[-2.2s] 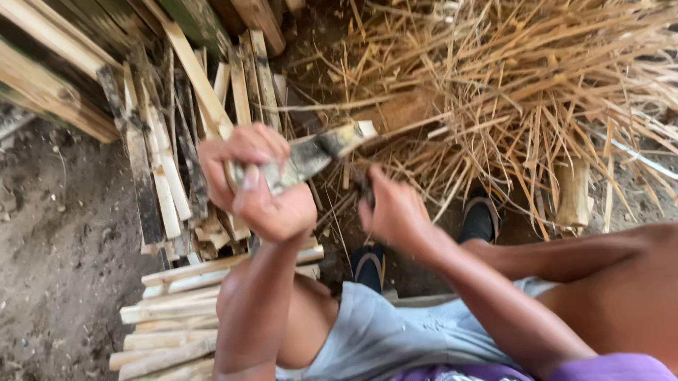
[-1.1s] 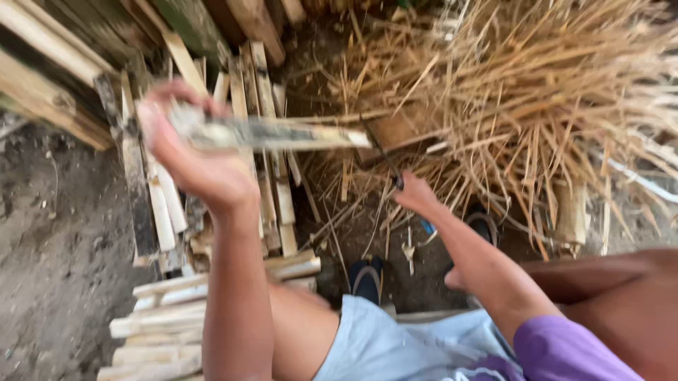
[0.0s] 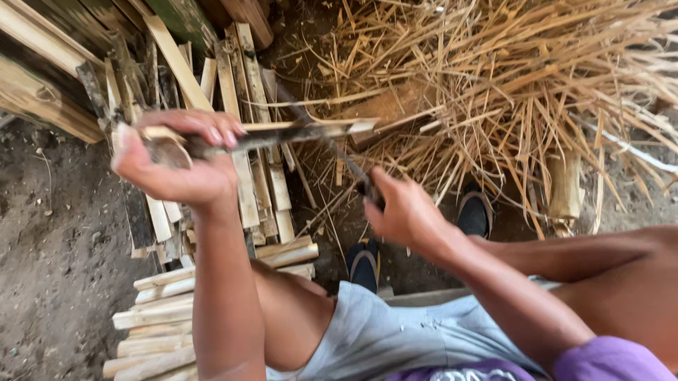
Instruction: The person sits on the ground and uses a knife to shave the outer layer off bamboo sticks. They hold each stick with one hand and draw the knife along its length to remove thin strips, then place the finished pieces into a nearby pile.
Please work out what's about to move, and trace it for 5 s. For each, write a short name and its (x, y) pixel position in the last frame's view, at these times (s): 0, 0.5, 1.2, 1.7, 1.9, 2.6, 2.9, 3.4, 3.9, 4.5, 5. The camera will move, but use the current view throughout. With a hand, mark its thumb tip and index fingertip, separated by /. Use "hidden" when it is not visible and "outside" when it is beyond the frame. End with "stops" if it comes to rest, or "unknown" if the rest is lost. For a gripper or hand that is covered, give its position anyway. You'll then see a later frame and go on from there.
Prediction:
long knife with dark blade and blue handle end: (334, 146) (331, 142) (392, 161) (342, 135) (313, 155) (376, 156) (369, 170) (379, 153) (316, 137) (386, 150) (338, 122)
split bamboo stick with dark mottled patches: (265, 135) (258, 143) (250, 151) (252, 147) (246, 151) (243, 153) (253, 143) (258, 104) (251, 101) (246, 99) (275, 102)
left hand: (137, 143)/(198, 137) (127, 145)/(193, 144) (97, 150)/(156, 136) (113, 162)/(170, 141) (108, 161)/(164, 141) (108, 150)/(172, 146) (121, 128)/(190, 137) (221, 75)/(196, 57) (220, 74)/(187, 59) (206, 71)/(186, 51) (251, 72)/(230, 68)
right hand: (372, 208)/(379, 195) (378, 204)/(381, 187) (399, 180)/(405, 159) (369, 197)/(373, 185) (358, 201)/(362, 186) (390, 190)/(394, 178) (388, 193)/(389, 174) (398, 201)/(406, 197) (367, 200)/(376, 192) (398, 187)/(406, 170) (365, 194)/(374, 178)

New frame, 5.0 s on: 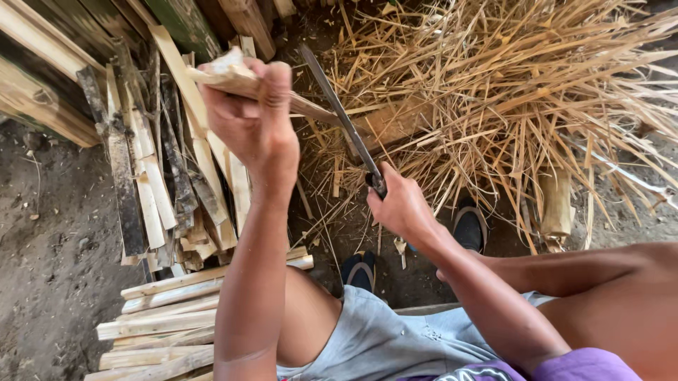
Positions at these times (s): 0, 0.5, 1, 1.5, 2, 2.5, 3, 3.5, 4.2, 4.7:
long knife with dark blade and blue handle end: (347, 125) (336, 125) (373, 145) (388, 164) (370, 159) (394, 157) (410, 168) (326, 152) (369, 146) (384, 162)
split bamboo stick with dark mottled patches: (295, 103) (289, 104) (271, 100) (303, 114) (329, 207) (304, 192) (274, 82) (277, 135) (263, 129) (266, 121)
left hand: (275, 73)/(252, 69) (262, 71)/(245, 69) (243, 67)/(220, 66) (187, 82)/(252, 65) (353, 159)/(360, 161) (349, 148)/(357, 152) (324, 80)/(334, 88) (195, 104)/(223, 123) (172, 104)/(215, 119) (199, 91)/(231, 111)
right hand: (372, 196)/(380, 181) (369, 192)/(380, 167) (389, 190)/(394, 179) (403, 205)/(410, 191) (395, 198)/(401, 184) (408, 202)/(415, 191) (413, 211)/(426, 201) (369, 212)/(376, 200) (388, 191)/(391, 183) (394, 202)/(402, 192)

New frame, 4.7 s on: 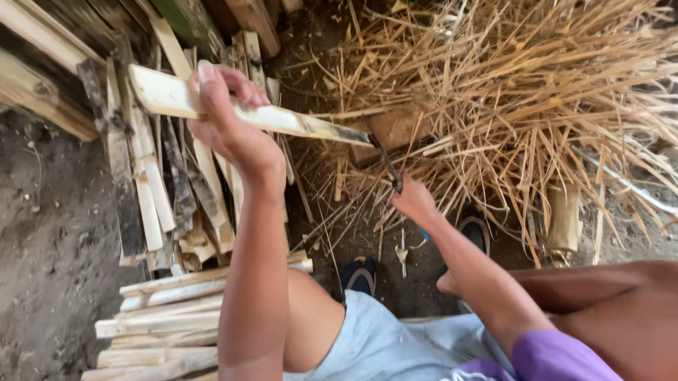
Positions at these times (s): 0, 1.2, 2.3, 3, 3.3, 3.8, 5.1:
long knife with dark blade and blue handle end: (386, 159) (355, 154) (374, 166) (396, 151) (397, 156) (365, 146) (385, 147)
split bamboo stick with dark mottled patches: (267, 117) (267, 125) (283, 137) (272, 132) (272, 125) (274, 97) (264, 92)
left hand: (199, 86)/(232, 107) (173, 102)/(208, 121) (219, 94)/(243, 117) (217, 91)/(236, 121) (220, 78)/(231, 87) (258, 66)/(234, 63) (223, 50)/(143, 48)
right hand: (395, 199)/(403, 190) (379, 189)/(386, 176) (385, 201)/(390, 189) (409, 197)/(416, 188) (406, 200)/(417, 188) (387, 202)/(391, 189) (398, 185)/(406, 177)

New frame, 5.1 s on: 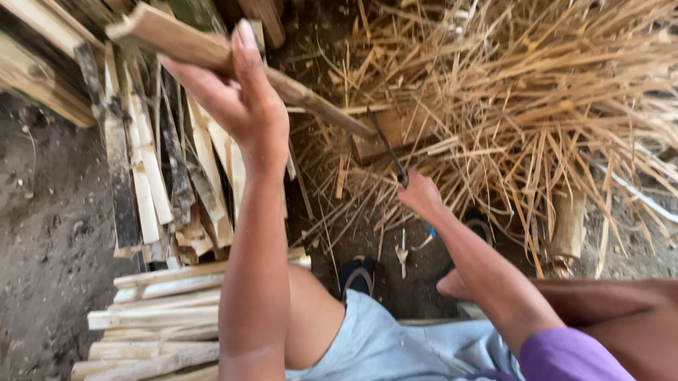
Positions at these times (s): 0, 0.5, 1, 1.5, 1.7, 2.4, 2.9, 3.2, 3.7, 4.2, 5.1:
long knife with dark blade and blue handle end: (388, 148) (379, 151) (196, 202) (171, 337) (156, 322) (256, 161) (337, 110) (404, 107) (393, 123) (354, 151) (370, 124)
split bamboo stick with dark mottled patches: (278, 83) (296, 67) (149, 253) (169, 373) outside (161, 362) stops
pale split bamboo stick: hidden hidden hidden hidden hidden (222, 126) (250, 86) (307, 60) (327, 69) (361, 144) (329, 128)
left hand: (240, 36)/(157, 29) (327, 71)/(318, 73) (142, 235)/(128, 242) (178, 360)/outside (175, 354)/(139, 376) (243, 189)/(221, 183) (295, 153)/(280, 144) (321, 53)/(331, 47) outside (321, 137)/(322, 132) (277, 104)/(271, 105)
right hand: (399, 187)/(407, 179) (383, 188)/(389, 186) (242, 242)/(252, 233) (225, 342)/(224, 331) (210, 332)/(214, 323) (268, 203)/(275, 200) (333, 175)/(341, 173) (389, 172)/(396, 172) (407, 201)/(418, 196) (406, 216)/(417, 200) (399, 181)/(407, 157)

